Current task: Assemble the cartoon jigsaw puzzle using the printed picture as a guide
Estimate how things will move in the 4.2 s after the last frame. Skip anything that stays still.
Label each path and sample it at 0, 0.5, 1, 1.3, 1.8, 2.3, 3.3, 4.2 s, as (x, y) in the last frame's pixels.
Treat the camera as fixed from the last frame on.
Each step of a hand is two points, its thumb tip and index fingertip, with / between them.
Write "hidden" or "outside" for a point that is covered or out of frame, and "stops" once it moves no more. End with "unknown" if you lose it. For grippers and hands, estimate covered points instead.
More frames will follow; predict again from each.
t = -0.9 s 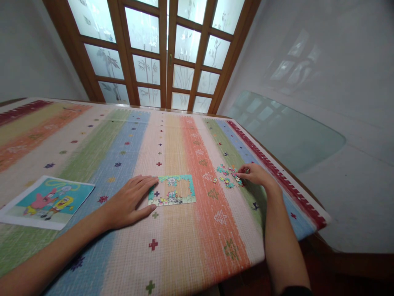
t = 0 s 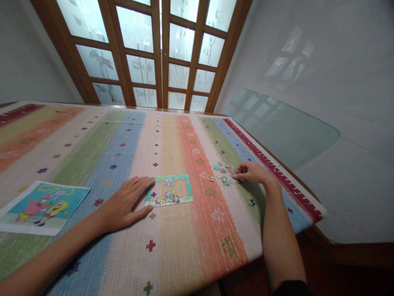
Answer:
right hand: (234, 176)/(238, 176) (236, 175)/(237, 175) (239, 170)/(236, 172) (239, 170)/(234, 172) (233, 184)/(238, 182) (232, 177)/(231, 179) (225, 175)/(228, 178) (224, 175)/(230, 178)

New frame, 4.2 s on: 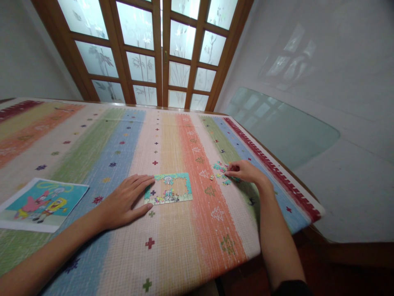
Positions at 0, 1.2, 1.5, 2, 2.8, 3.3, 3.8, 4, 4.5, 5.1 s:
light blue jigsaw piece: (219, 164) (219, 164) (219, 164) (220, 162) (169, 182) (166, 185) stops
right hand: (224, 174)/(229, 177) (224, 167)/(224, 169) (224, 169)/(223, 170) (221, 165)/(216, 163) (170, 186)/(170, 184) (167, 188)/(165, 187) stops

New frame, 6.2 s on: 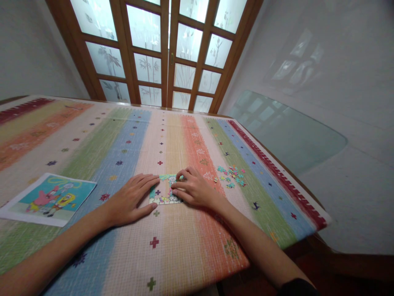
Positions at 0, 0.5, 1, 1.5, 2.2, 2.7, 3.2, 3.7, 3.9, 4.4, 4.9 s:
left hand: (154, 204)/(161, 183) (155, 204)/(161, 183) (155, 204)/(161, 183) (154, 200)/(161, 183) (150, 191)/(161, 182) (147, 192)/(160, 179) (150, 197)/(160, 180) stops
right hand: (172, 193)/(172, 191) (172, 197)/(171, 195) (187, 205)/(179, 174) (181, 206)/(176, 177) (234, 152)/(226, 153) (239, 166)/(236, 168) (241, 175)/(235, 176) (234, 173)/(231, 174) (233, 173)/(229, 171) (231, 173)/(230, 173) (229, 173)/(230, 173)

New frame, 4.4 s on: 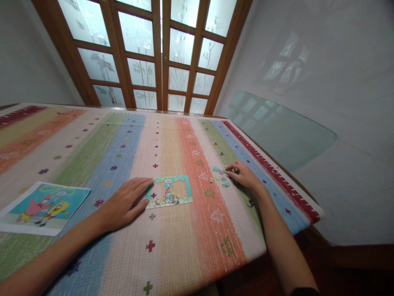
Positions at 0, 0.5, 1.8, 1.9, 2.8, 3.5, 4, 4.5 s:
turquoise jigsaw piece: (225, 171) (222, 172) (171, 189) stops
right hand: (227, 172)/(225, 173) (223, 172)/(225, 173) (173, 191)/(171, 193) (173, 191)/(171, 194) (174, 194)/(171, 200) (175, 193)/(172, 199) (174, 192)/(168, 194) (181, 187)/(169, 181)

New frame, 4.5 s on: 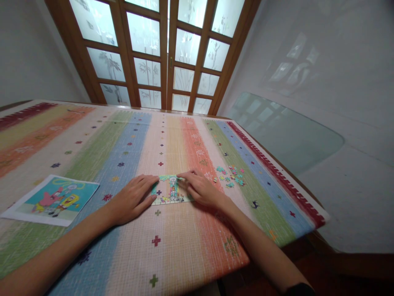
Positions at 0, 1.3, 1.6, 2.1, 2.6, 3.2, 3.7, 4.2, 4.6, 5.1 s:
yellow and brown jigsaw piece: (215, 179) (215, 180) (214, 180) (189, 185) (179, 185) stops
right hand: (186, 185)/(175, 179) (214, 181)/(214, 181) (213, 183)/(215, 182) (191, 188)/(187, 188) (181, 187)/(178, 188) (182, 190)/(181, 188) (181, 189)/(181, 189) (181, 189)/(179, 190) (203, 169)/(197, 171) (225, 173)/(223, 174)

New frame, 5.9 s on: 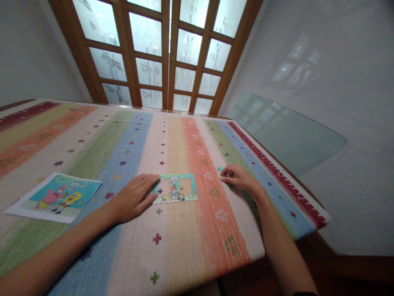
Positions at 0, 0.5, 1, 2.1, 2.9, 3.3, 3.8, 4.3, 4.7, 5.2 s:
yellow jigsaw piece: (221, 177) (218, 179) (207, 177) (184, 185) (185, 186) (185, 186) (185, 186) (185, 186) hidden hidden
yellow and white jigsaw piece: hidden hidden hidden hidden hidden (235, 178) (233, 177) (208, 176) (181, 192) (181, 192)
right hand: (221, 179)/(221, 178) (218, 181)/(220, 180) (208, 181)/(210, 180) (188, 186)/(185, 187) (228, 166)/(223, 166) (240, 182)/(234, 179) (234, 177)/(232, 178) (213, 177)/(212, 178) (185, 192)/(181, 194) (182, 192)/(184, 194)

